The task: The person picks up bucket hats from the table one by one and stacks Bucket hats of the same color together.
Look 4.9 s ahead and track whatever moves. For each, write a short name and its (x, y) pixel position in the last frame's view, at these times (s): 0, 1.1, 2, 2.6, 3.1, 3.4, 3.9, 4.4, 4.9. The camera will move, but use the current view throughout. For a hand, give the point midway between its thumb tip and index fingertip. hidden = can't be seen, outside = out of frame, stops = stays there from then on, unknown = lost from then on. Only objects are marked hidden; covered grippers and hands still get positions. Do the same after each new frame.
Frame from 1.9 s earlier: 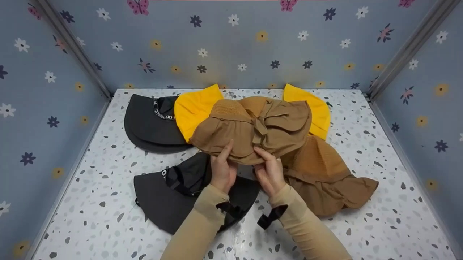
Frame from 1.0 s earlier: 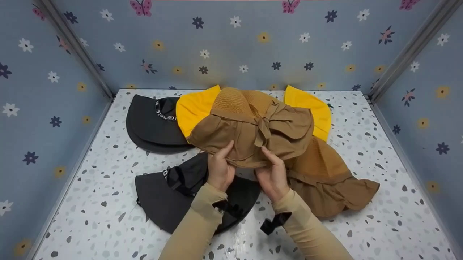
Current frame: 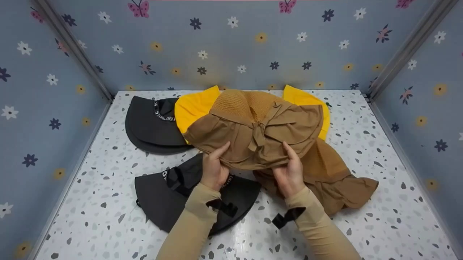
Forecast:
brown sun hat with bow: (255, 130) (271, 140) (319, 157) (329, 167) (323, 170) (320, 171) stops
left hand: (220, 132) (227, 131) (250, 138) (261, 149) (259, 155) (257, 156) (255, 156) (228, 139) (197, 135)
right hand: (278, 135) (307, 142) (351, 159) (362, 172) unknown

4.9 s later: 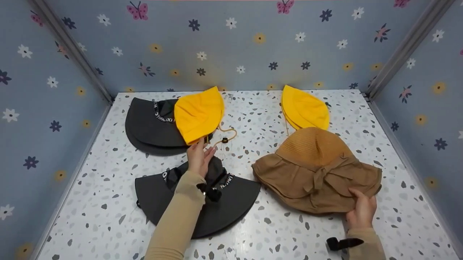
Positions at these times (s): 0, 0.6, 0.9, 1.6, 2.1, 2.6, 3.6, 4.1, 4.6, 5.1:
yellow bucket hat: (199, 115) (199, 115) (199, 115) (199, 116) (198, 118) (205, 117) (228, 126) (237, 127) (245, 123) (245, 122)
left hand: (197, 136) (185, 136) (187, 133) (187, 133) (184, 132) (193, 128) (209, 132) stops
right hand: (349, 179) (350, 180) (358, 182) (369, 179) (356, 163) (304, 145) (253, 130) (256, 135) stops

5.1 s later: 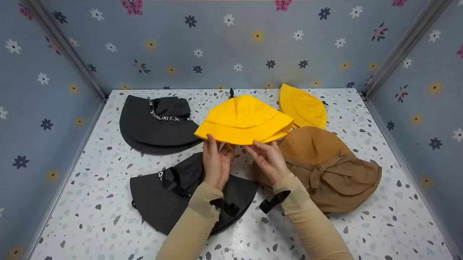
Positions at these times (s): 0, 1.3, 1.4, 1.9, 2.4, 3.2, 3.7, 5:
yellow bucket hat: (243, 121) (237, 123) (237, 123) (237, 123) (242, 122) (239, 129) stops

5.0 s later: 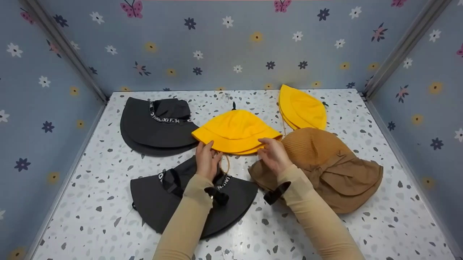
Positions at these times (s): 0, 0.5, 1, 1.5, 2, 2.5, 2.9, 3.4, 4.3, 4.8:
right hand: (258, 135) (260, 134) (262, 127) (284, 114) (307, 109) (322, 115) (323, 124) (314, 128) (312, 125) (310, 128)

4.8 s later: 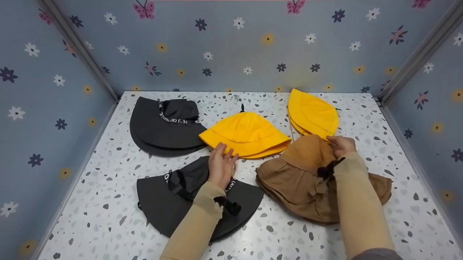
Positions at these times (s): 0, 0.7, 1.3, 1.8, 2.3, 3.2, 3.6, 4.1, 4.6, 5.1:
yellow bucket hat: (313, 115) (317, 114) (315, 109) (309, 105) (300, 103) (278, 111) (273, 117) (271, 122) (266, 123) (259, 120)
left hand: (218, 141) (218, 140) (221, 138) (224, 136) (228, 137) (234, 132) (234, 129) (241, 135) stops
right hand: (321, 133) (334, 126) (332, 112) (327, 106) (321, 106) (302, 112) (297, 115) (295, 121) (298, 122) (288, 123)

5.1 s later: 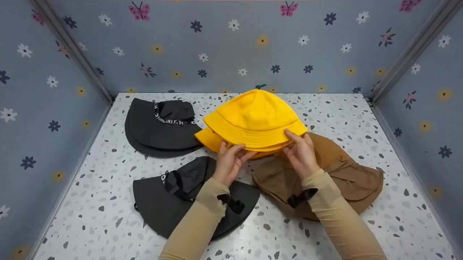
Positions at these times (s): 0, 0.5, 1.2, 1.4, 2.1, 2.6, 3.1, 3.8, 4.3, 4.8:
yellow bucket hat: (255, 120) (251, 121) (248, 125) (246, 125) (243, 130) (244, 131) (242, 132) stops
left hand: (235, 136) (228, 135) (212, 132) (210, 132) (207, 142) (210, 141) (210, 142) (204, 140) (188, 142) (166, 147)
right hand: (283, 123) (278, 125) (274, 126) (273, 126) (270, 129) (272, 130) (272, 133) (268, 133) stops

